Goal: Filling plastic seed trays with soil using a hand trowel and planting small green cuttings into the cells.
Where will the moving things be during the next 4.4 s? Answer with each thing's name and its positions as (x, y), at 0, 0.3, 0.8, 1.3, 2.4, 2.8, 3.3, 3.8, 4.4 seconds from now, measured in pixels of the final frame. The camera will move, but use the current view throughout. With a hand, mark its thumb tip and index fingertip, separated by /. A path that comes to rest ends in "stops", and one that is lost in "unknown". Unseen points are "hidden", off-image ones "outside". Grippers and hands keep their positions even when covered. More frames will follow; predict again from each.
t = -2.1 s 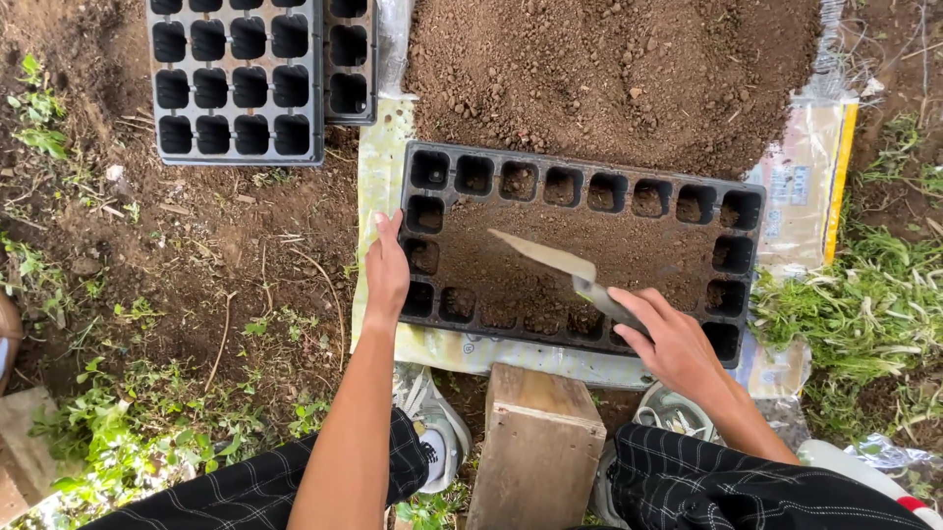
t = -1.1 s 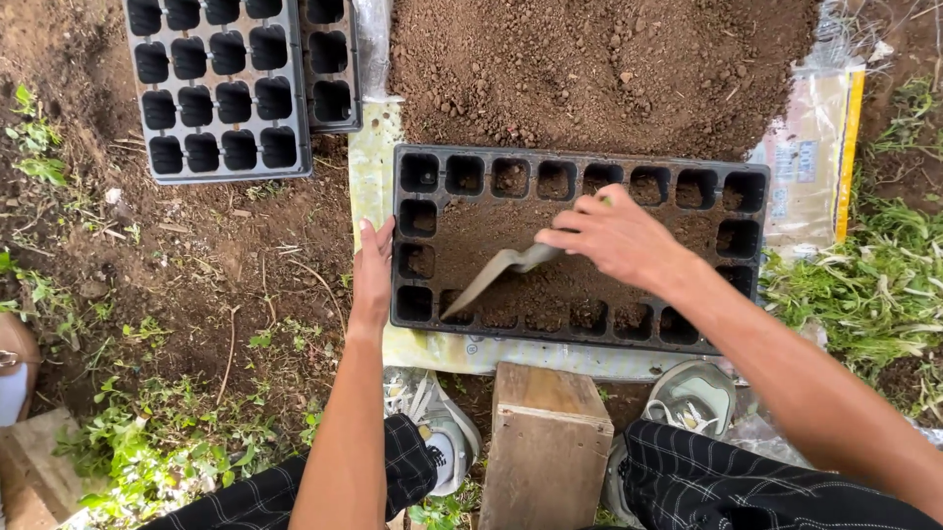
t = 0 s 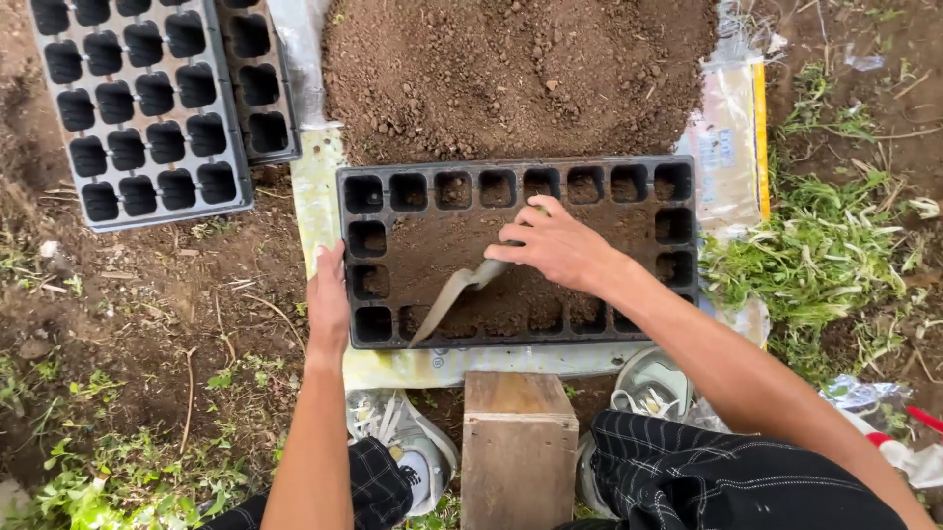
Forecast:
left hand: (315, 248)/(339, 242) (314, 249)/(337, 242) (323, 248)/(338, 242) (327, 249)/(341, 243) (334, 254)/(343, 244) (320, 264)/(345, 254) stops
right hand: (518, 252)/(494, 253) (600, 241)/(564, 245) (697, 291)/(674, 263) (662, 316)/(649, 291) (645, 295)/(626, 271) (493, 257)/(473, 261) (599, 233)/(557, 239) (721, 271)/(689, 247) (588, 380)/(575, 351)

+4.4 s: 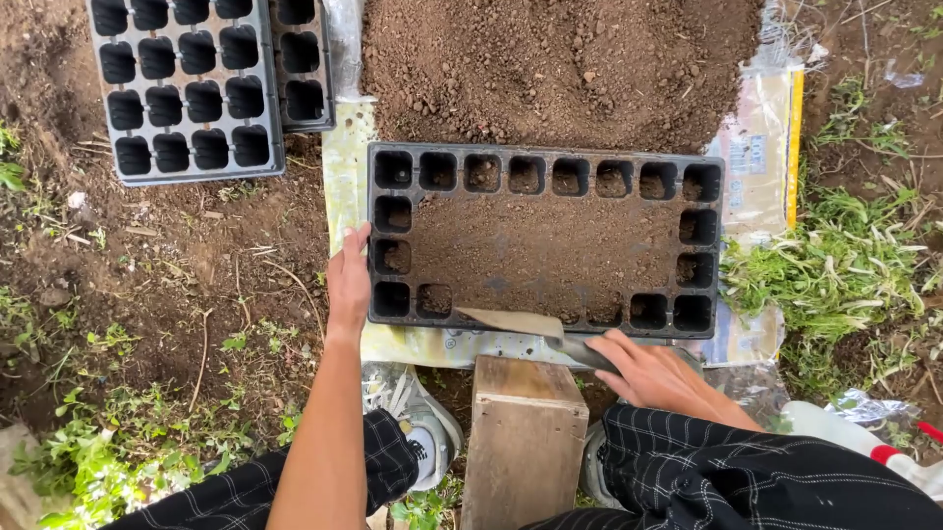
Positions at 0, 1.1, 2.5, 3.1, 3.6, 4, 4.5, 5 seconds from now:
left hand: (346, 229)/(369, 225) (349, 231)/(369, 225) (362, 230)/(376, 224) stops
right hand: (601, 373)/(590, 345) (643, 337)/(640, 304) (665, 306)/(662, 275) (685, 268)/(687, 239) (660, 304)/(670, 275) (679, 306)/(693, 279) (689, 302)/(706, 279) (591, 331)/(591, 301)

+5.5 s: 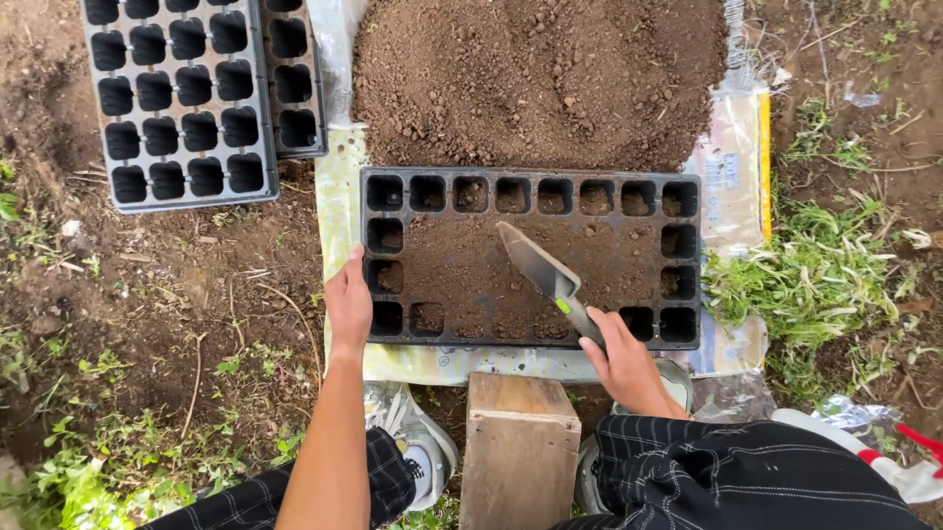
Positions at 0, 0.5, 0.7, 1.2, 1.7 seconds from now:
left hand: (352, 259)/(363, 247) (351, 251)/(363, 246) (348, 252)/(361, 244) (336, 251)/(357, 245) (326, 250)/(352, 243)
right hand: (585, 342)/(587, 312) (537, 296)/(532, 271) (519, 318)/(511, 293) (507, 320)/(500, 290) (516, 350)/(508, 319)

